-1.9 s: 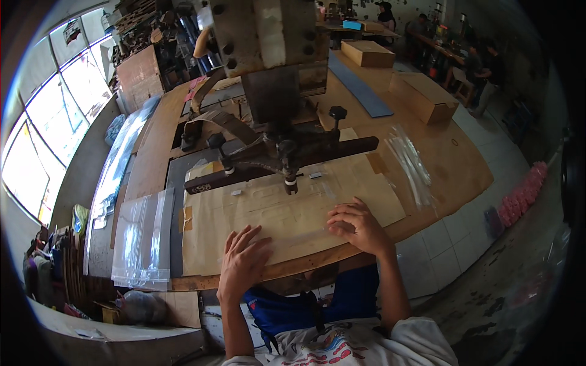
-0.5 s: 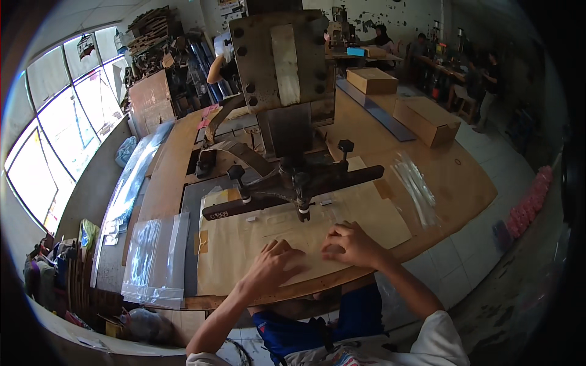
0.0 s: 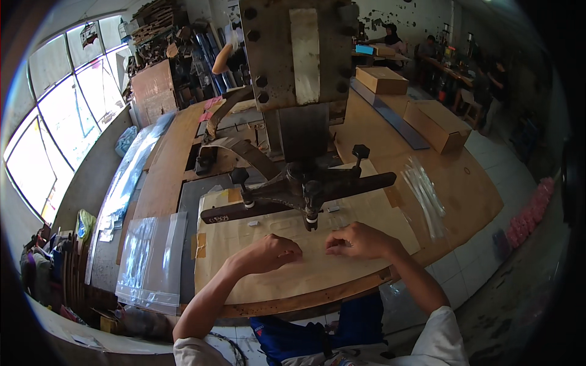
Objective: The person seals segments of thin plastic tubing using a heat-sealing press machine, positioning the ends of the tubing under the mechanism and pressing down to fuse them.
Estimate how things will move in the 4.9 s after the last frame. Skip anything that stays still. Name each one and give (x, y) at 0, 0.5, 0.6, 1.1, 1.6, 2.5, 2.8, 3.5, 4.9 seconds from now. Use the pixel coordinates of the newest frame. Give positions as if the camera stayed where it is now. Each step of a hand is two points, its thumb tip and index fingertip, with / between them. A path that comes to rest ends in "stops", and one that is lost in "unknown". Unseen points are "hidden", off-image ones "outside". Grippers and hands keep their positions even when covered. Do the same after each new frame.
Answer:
thin clear plastic tubing strip: (314, 253) (312, 246) (311, 245) (318, 239) (314, 244) (307, 241) (306, 240) (300, 220) (293, 217)
left hand: (297, 253)/(300, 250) (289, 247)/(290, 244) (284, 245)/(286, 242) (287, 244)/(288, 240) (288, 247)/(290, 244) (283, 244)/(285, 241) (280, 242)/(284, 237) (276, 237)/(280, 229) (265, 239)/(272, 231)
right hand: (329, 250)/(330, 245) (334, 246)/(332, 241) (335, 243)/(335, 238) (345, 233)/(345, 226) (337, 241)/(336, 235) (330, 245)/(328, 239) (326, 244)/(327, 239) (326, 234)/(324, 229) (323, 233)/(320, 228)

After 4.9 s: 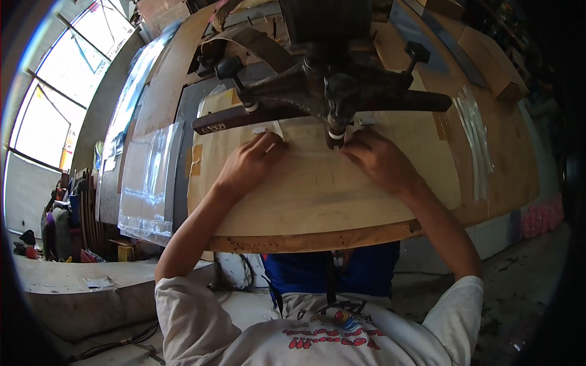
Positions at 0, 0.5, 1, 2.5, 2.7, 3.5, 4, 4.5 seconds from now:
left hand: (274, 155)/(282, 146) (276, 152)/(282, 147) (272, 152)/(281, 142) (275, 142)/(282, 139) (276, 141)/(282, 137) (274, 143)/(280, 139) stops
right hand: (348, 155)/(345, 148) (350, 154)/(348, 147) (352, 146)/(351, 138) (350, 137)/(347, 131) stops

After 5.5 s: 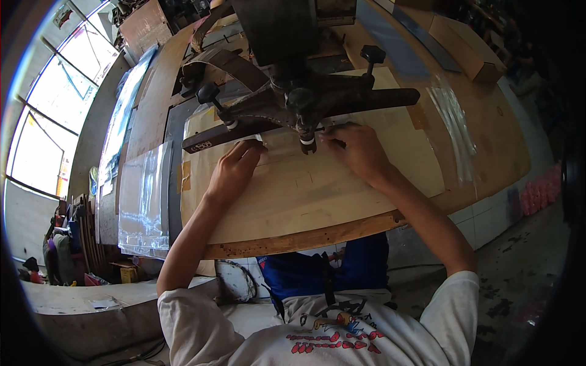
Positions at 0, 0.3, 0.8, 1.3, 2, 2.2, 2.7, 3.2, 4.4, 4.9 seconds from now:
left hand: (253, 154)/(262, 148) (254, 153)/(261, 149) (255, 152)/(261, 147) (255, 156)/(262, 151) (256, 157)/(263, 151) (256, 155)/(263, 150) (256, 154)/(263, 149) (255, 160)/(262, 153) (254, 164)/(262, 157) (264, 222)/(261, 188)
right hand: (327, 138)/(325, 133) (326, 138)/(326, 134) (325, 141)/(323, 135) (325, 139)/(326, 136) (327, 139)/(326, 133) (327, 138)/(325, 133) (326, 136)/(324, 132) (325, 139)/(325, 135) (325, 142)/(324, 137) (374, 194)/(372, 187)

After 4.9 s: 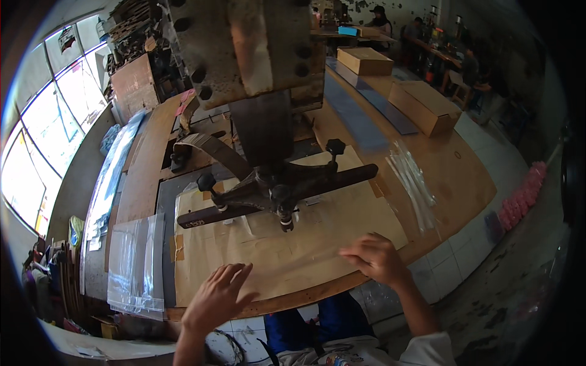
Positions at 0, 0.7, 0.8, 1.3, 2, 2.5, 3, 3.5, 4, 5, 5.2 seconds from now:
left hand: (252, 287)/(248, 259) (236, 283)/(230, 274) (235, 283)/(228, 275) (234, 284)/(229, 278) (231, 283)/(227, 279) (232, 283)/(228, 280) stops
right hand: (344, 256)/(342, 251) (380, 247)/(380, 244) (382, 247)/(381, 243) stops

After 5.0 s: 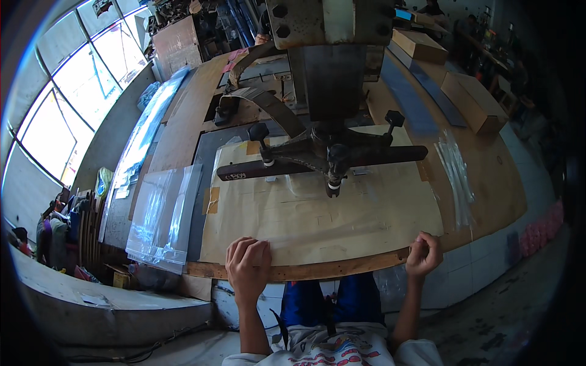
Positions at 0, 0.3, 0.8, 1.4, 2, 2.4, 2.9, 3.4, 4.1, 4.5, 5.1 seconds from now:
thin clear plastic tubing strip: (312, 179) (312, 179) (312, 179) (312, 179) (312, 179) (312, 179) (312, 179) (315, 170) (317, 172) (316, 178) (363, 335)
clear plastic sheet: (315, 185) (315, 185) (315, 185) (315, 185) (315, 185) (315, 185) (315, 185) (316, 177) (320, 179) (319, 186) (356, 273)
left hand: (267, 245)/(263, 240) (266, 244)/(264, 239) (266, 245)/(264, 240) (265, 244)/(263, 240) (265, 243)/(262, 239) (267, 243)/(263, 238) (270, 229)/(269, 221) (276, 184)/(285, 164) (278, 179)/(284, 167) (281, 185)/(284, 179) (307, 299)/(305, 300)
right hand: (418, 235)/(419, 231) (419, 235)/(420, 231) (419, 235)/(420, 231) (418, 236)/(420, 232) (417, 234)/(419, 231) (416, 231)/(418, 229) (403, 210)/(404, 205) (355, 179)/(349, 163) (349, 172)/(351, 168) (349, 178)/(349, 172) (402, 272)/(408, 268)

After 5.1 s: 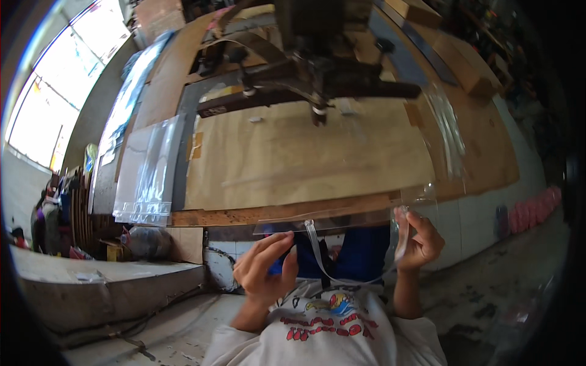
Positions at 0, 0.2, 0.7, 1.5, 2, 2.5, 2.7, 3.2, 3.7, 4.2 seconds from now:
thin clear plastic tubing strip: (355, 280) (362, 282) (368, 271) (406, 277) (447, 320) hidden hidden hidden hidden hidden
clear plastic sheet: (343, 218) (333, 222) (330, 217) (362, 230) (471, 298) (404, 241) (407, 240) (406, 233) hidden hidden
left hand: (291, 241)/(289, 241) (315, 261)/(310, 269) (322, 246)/(325, 225) (367, 256)/(368, 255) (458, 277)/(456, 282) (424, 253)/(426, 260) (422, 242)/(423, 249) (316, 257)/(315, 262) (196, 256)/(195, 257) (164, 207)/(151, 184)
right hand: (392, 213)/(398, 208) (395, 231)/(402, 222) (412, 237)/(428, 228) (435, 262)/(452, 255) (484, 305)/(498, 293) (402, 278)/(403, 275) (413, 265)/(411, 268) (446, 238)/(446, 241) (392, 247)/(398, 240) (388, 267)/(389, 257)

